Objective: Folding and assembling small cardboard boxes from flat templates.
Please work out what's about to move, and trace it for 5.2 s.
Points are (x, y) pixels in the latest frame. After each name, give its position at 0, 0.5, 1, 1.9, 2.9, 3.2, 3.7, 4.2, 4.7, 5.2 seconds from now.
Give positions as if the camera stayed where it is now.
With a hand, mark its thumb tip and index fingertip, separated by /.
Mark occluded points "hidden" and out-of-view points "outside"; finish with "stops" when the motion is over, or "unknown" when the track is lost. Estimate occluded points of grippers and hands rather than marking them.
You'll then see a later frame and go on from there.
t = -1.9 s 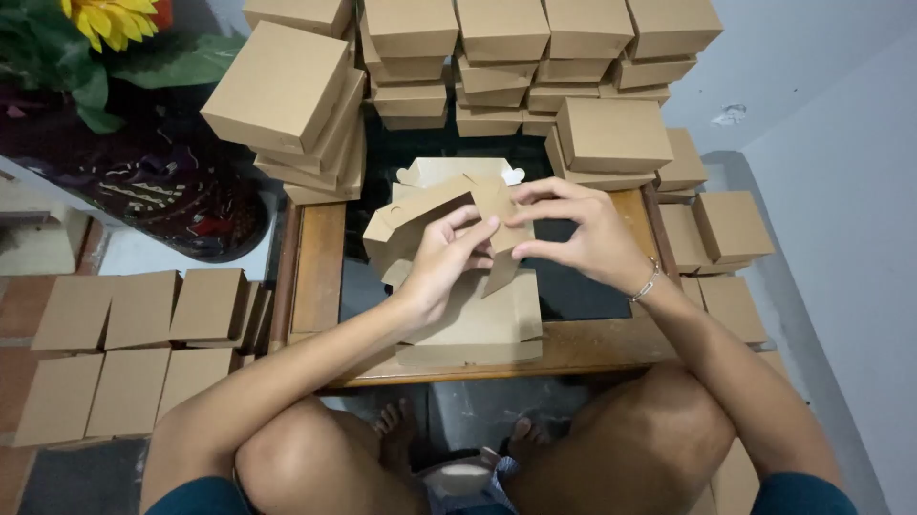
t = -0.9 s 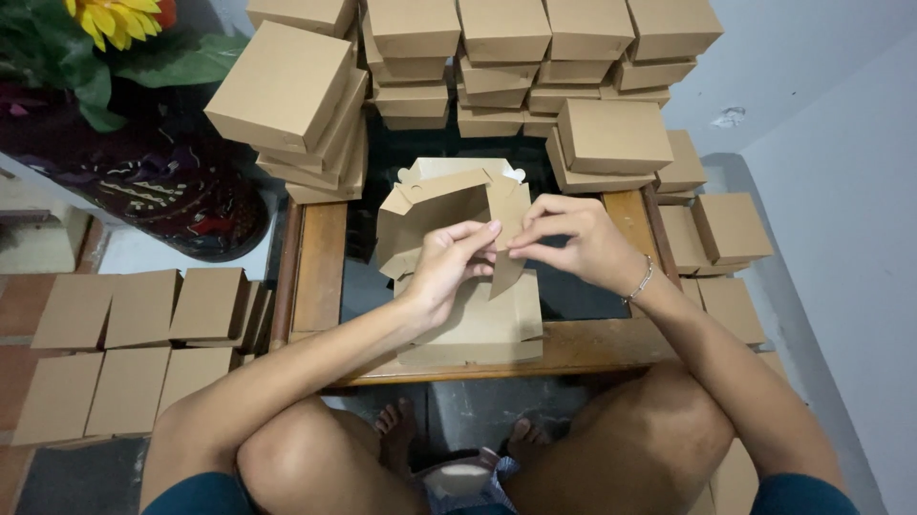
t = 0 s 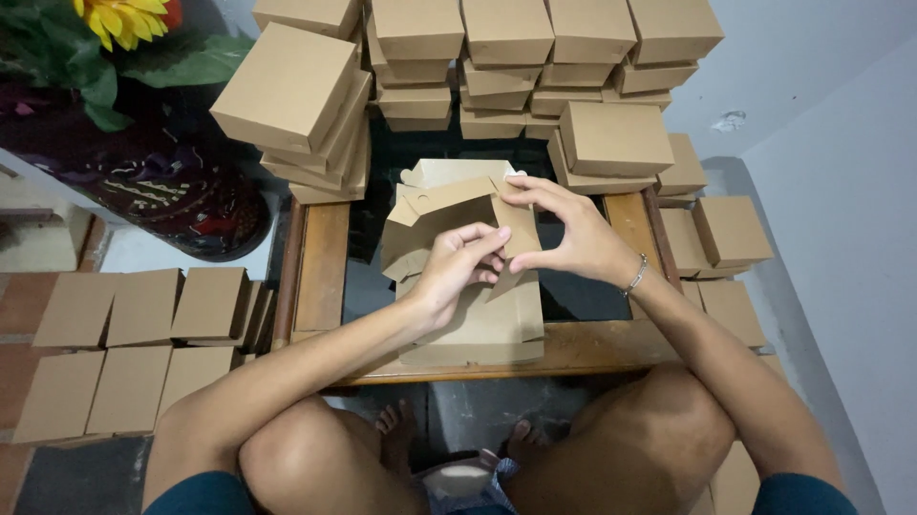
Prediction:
left hand: (508, 230)/(509, 246) (499, 214)/(499, 214) (408, 175)/(449, 185) (505, 223)/(487, 227) (495, 199)/(493, 192) (508, 216)/(501, 208) (502, 220)/(498, 211) (504, 218)/(501, 211) (499, 219)/(496, 210) (499, 217)/(494, 209)
right hand: (504, 272)/(504, 198) (505, 272)/(505, 186) (510, 270)/(516, 179) (516, 222)/(518, 208) (512, 216)/(512, 202) (512, 215)/(514, 199) (508, 221)/(508, 205) (515, 211)/(510, 202) (507, 222)/(507, 202) (511, 214)/(509, 200)

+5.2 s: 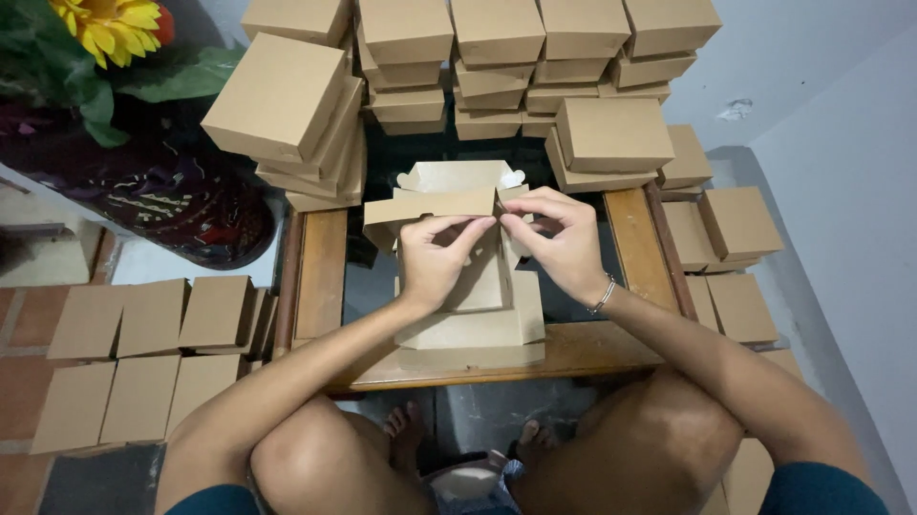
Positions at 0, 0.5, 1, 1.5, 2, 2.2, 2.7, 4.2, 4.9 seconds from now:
left hand: (492, 220)/(486, 212) (488, 220)/(483, 214) (486, 215)/(485, 216) (486, 220)/(488, 215) (486, 215)/(486, 214) (489, 215)/(487, 214) (487, 217)/(488, 214) (507, 234)/(497, 229) (501, 229)/(503, 231)

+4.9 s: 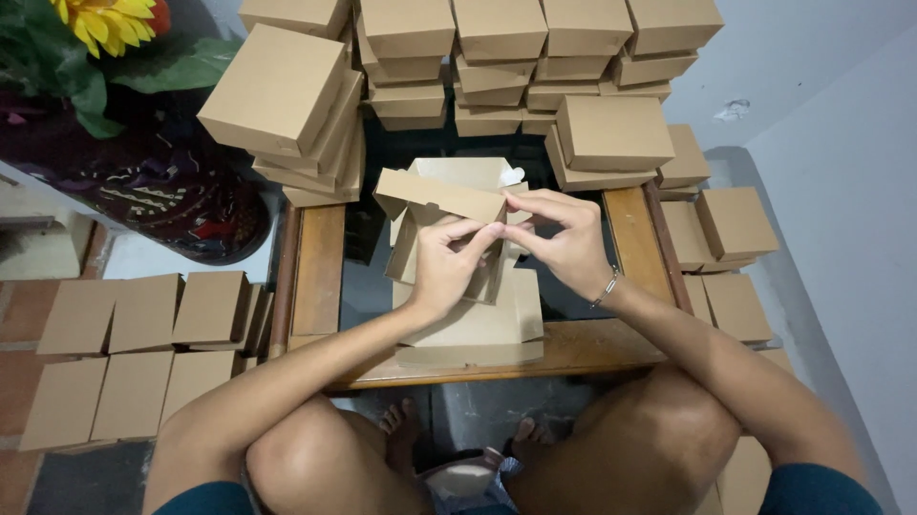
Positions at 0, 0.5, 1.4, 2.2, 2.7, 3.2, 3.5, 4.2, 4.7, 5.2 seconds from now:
partly folded brown cardboard box: (449, 239) (454, 237) (503, 283) (509, 293) (508, 292) stops
left hand: (500, 226)/(503, 229) (527, 250)/(512, 192) (504, 237)/(496, 182) (494, 226)/(506, 201) (494, 223)/(507, 200) (494, 224)/(511, 206) (485, 222)/(511, 220) (480, 218)/(507, 230) stops
right hand: (498, 227)/(504, 193) (519, 201)/(522, 171) (539, 211)/(521, 191) (537, 218)/(520, 212) stops

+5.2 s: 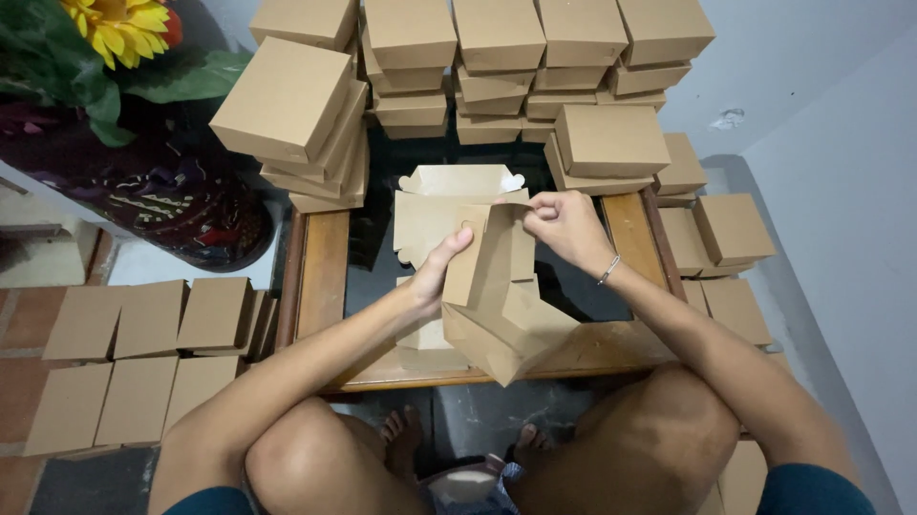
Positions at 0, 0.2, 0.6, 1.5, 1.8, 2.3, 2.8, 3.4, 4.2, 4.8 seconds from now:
partly folded brown cardboard box: (500, 293) (500, 293) (497, 286) (466, 219) (462, 212) (466, 205) (463, 180) (465, 189) (448, 218) (450, 233)
left hand: (477, 222)/(505, 233) (477, 220)/(504, 233) (470, 215)/(496, 225) (503, 247)/(412, 144) (509, 253)/(403, 146) (440, 217)/(383, 147) (469, 226)/(437, 210) (496, 266)/(490, 264) (525, 238)/(514, 230) (515, 207)/(521, 204)
right hand: (533, 220)/(523, 217) (536, 223)/(520, 215) (531, 215)/(513, 201) (498, 248)/(497, 224) (500, 238)/(491, 239) (518, 224)/(525, 215) (531, 212)/(545, 184) (530, 230)/(536, 171) (528, 206)/(525, 181) (526, 206)/(524, 195)

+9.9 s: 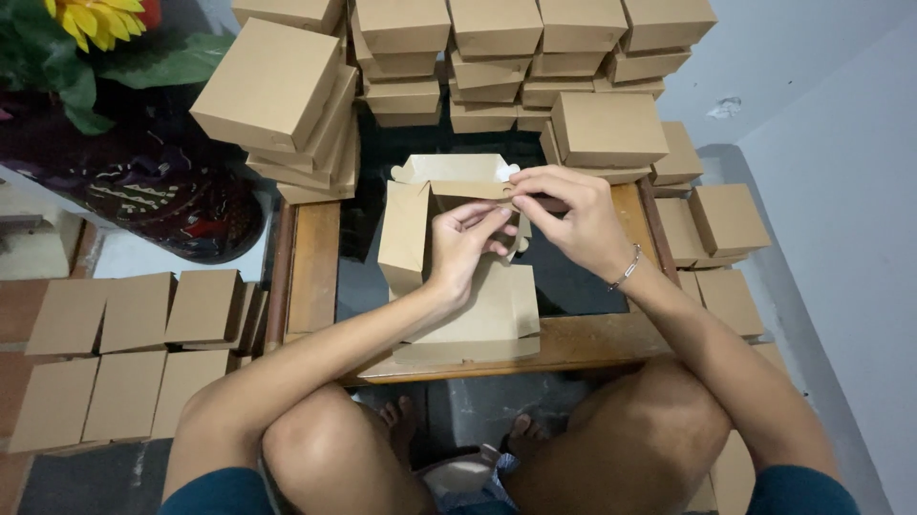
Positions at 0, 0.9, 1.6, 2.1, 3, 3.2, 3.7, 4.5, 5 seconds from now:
partly folded brown cardboard box: (438, 233) (439, 232) (442, 230) (454, 223) (453, 213) (452, 215) (450, 205) stops
left hand: (509, 210)/(509, 202) (513, 211)/(509, 207) (506, 209)/(503, 202) (544, 258)/(512, 183) (502, 267)/(535, 236) (504, 266)/(536, 242) (518, 275)/(555, 245) (538, 313)/(554, 291) (539, 314)/(554, 292)
right hand: (518, 191)/(510, 191) (516, 195)/(512, 195) (515, 206)/(510, 203) (523, 190)/(519, 185) (483, 174)/(482, 181) (484, 176)/(484, 183) (487, 162)/(484, 168) (485, 167)/(489, 175) (480, 168)/(481, 168)

